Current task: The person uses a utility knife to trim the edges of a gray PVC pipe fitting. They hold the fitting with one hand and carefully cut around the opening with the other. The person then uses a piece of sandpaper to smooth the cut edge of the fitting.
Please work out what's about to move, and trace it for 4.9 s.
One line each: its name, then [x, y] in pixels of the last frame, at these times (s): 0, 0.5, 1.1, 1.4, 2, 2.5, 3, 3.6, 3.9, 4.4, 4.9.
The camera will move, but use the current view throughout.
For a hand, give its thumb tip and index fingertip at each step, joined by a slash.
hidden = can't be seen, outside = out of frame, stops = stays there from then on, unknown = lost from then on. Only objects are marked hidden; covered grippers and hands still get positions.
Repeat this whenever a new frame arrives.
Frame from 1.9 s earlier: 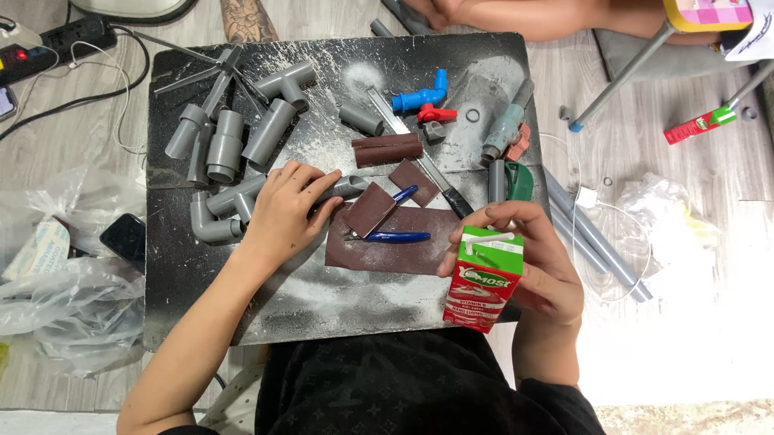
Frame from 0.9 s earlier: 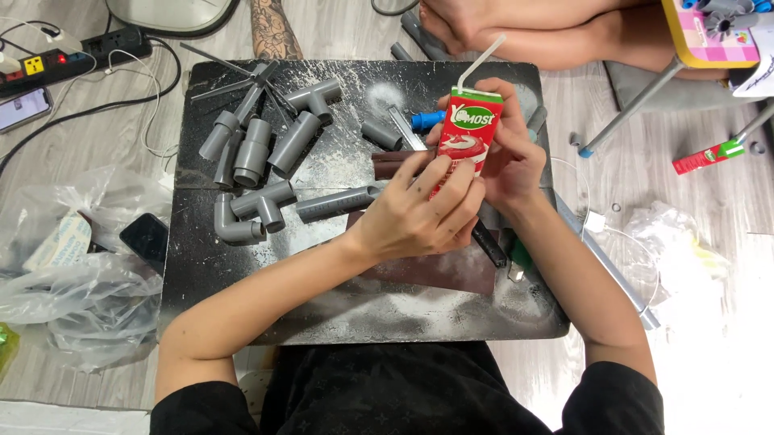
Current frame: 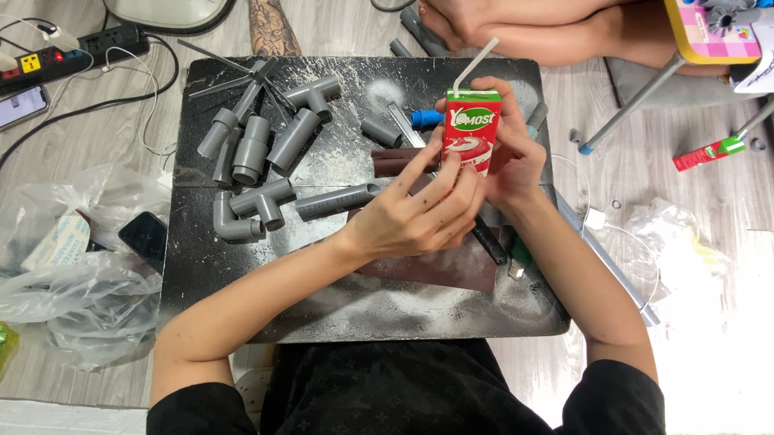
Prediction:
red Yomost drink carton with straw: [468, 144] [488, 150] [643, 260] [594, 270] hidden hidden hidden hidden hidden hidden hidden
gray PVC pipe with angled cut end: [337, 201] [337, 201] [376, 183] [368, 182] [362, 189] [347, 189] [324, 174] [321, 177] [324, 180] [324, 181] [327, 186]
small folded maroon sandpaper: [388, 215] [388, 215] [388, 215] [388, 215] [388, 215] [388, 215] [388, 215] [412, 182] [407, 169] [405, 186] [409, 195]
left hand: [471, 201]/[485, 175] [467, 224]/[484, 182] [375, 202]/[380, 180] [372, 198]/[378, 177] [367, 197]/[375, 176] [353, 196]/[362, 170] [343, 186]/[346, 152] [339, 184]/[342, 161] [338, 187]/[346, 165] [342, 188]/[350, 167] [351, 198]/[356, 181]
right hand: [492, 120]/[478, 84] [516, 120]/[505, 86] [647, 266]/[683, 231] [592, 276]/[623, 246] [536, 246]/[543, 214] [579, 259]/[603, 212] [405, 218]/[397, 173] [389, 221]/[387, 208] [418, 172]/[399, 183] [399, 185]/[390, 179] [390, 181]/[383, 185]

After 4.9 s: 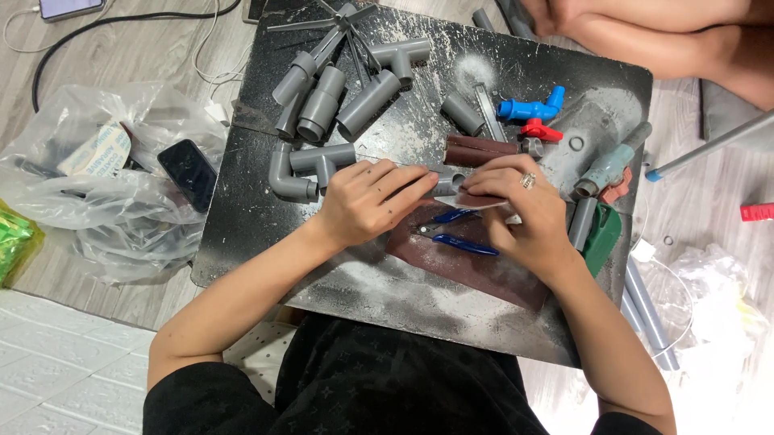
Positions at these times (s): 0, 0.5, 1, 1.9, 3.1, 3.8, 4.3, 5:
gray PVC pipe with angled cut end: [417, 180] [420, 185] [420, 186] [418, 183] [416, 187] [418, 183] [416, 184] [411, 161]
small folded maroon sandpaper: [480, 198] [479, 201] [475, 207] [477, 209] [474, 210] [496, 210] [474, 202] [453, 182]
left hand: [426, 191]/[437, 174] [431, 194]/[435, 178] [431, 192]/[436, 177] [425, 189]/[427, 173] [428, 196]/[432, 177] [427, 190]/[429, 171] [428, 191]/[432, 175] [415, 168]/[417, 147]
right hand: [476, 184]/[469, 188] [476, 189]/[464, 197] [473, 189]/[462, 199] [477, 194]/[459, 195] [471, 198]/[455, 194] [494, 197]/[473, 196] [469, 185]/[452, 187] [449, 194]/[459, 155]

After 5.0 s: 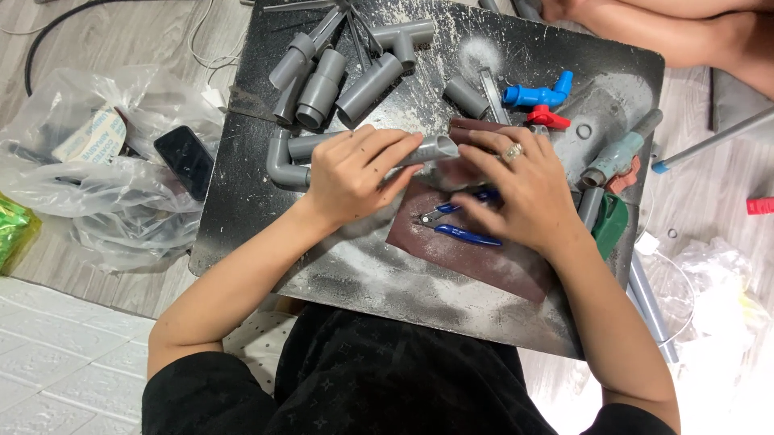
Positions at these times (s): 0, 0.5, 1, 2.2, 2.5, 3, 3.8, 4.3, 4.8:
gray PVC pipe with angled cut end: [414, 151] [413, 152] [412, 152] [424, 170] [423, 170] [426, 176] stops
blue-handled flush cutters: [457, 220] [455, 221] [488, 222] [490, 190] stops
left hand: [417, 159]/[420, 137] [415, 160]/[419, 136] [415, 159]/[418, 137] [426, 176]/[433, 164] [426, 175]/[436, 166] [426, 180]/[437, 173] [426, 185]/[437, 175] [424, 188]/[438, 174] [432, 184]/[435, 166]
right hand: [452, 186]/[464, 145] [462, 242]/[463, 199] [491, 239]/[471, 203] [479, 187]/[476, 164] [478, 186]/[477, 164] [479, 192]/[477, 174] [478, 196]/[479, 175] [478, 199]/[479, 183] [478, 193]/[481, 185]

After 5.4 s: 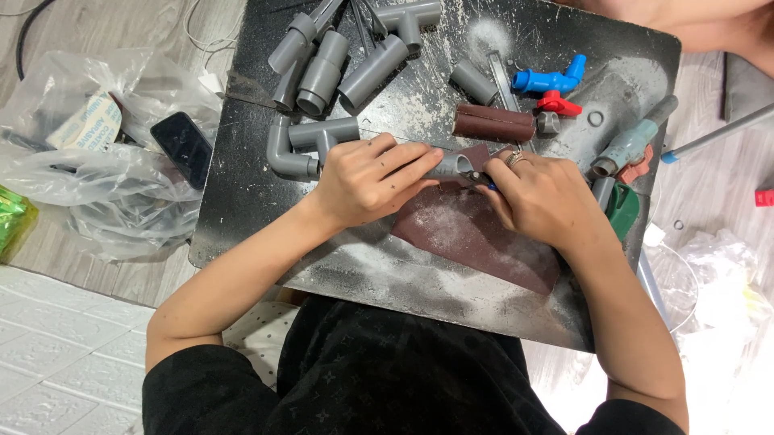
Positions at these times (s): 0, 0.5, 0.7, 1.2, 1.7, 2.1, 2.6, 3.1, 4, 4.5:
right hand: [485, 182]/[501, 177] [480, 164]/[494, 154] [484, 169]/[493, 147] [482, 177]/[490, 158] [482, 184]/[484, 165] [483, 185]/[485, 169] [480, 176]/[489, 156] [482, 182]/[484, 164] stops

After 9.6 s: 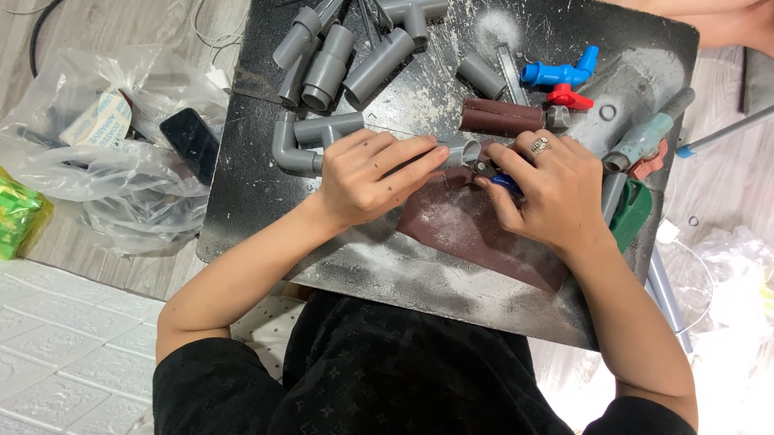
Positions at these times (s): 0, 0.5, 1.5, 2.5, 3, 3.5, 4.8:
gray PVC pipe with angled cut end: [435, 153] [440, 152] [427, 173] stops
left hand: [435, 160]/[448, 149] [442, 165]/[451, 149] [438, 195]/[455, 160] [445, 199]/[460, 170] [451, 194]/[460, 169] [453, 194]/[461, 172] [453, 187]/[463, 175]
right hand: [483, 174]/[490, 153] [488, 178]/[486, 165] [500, 183]/[491, 130] [500, 178]/[516, 159] [499, 169]/[508, 170] [488, 169]/[517, 182] [494, 184]/[511, 186]

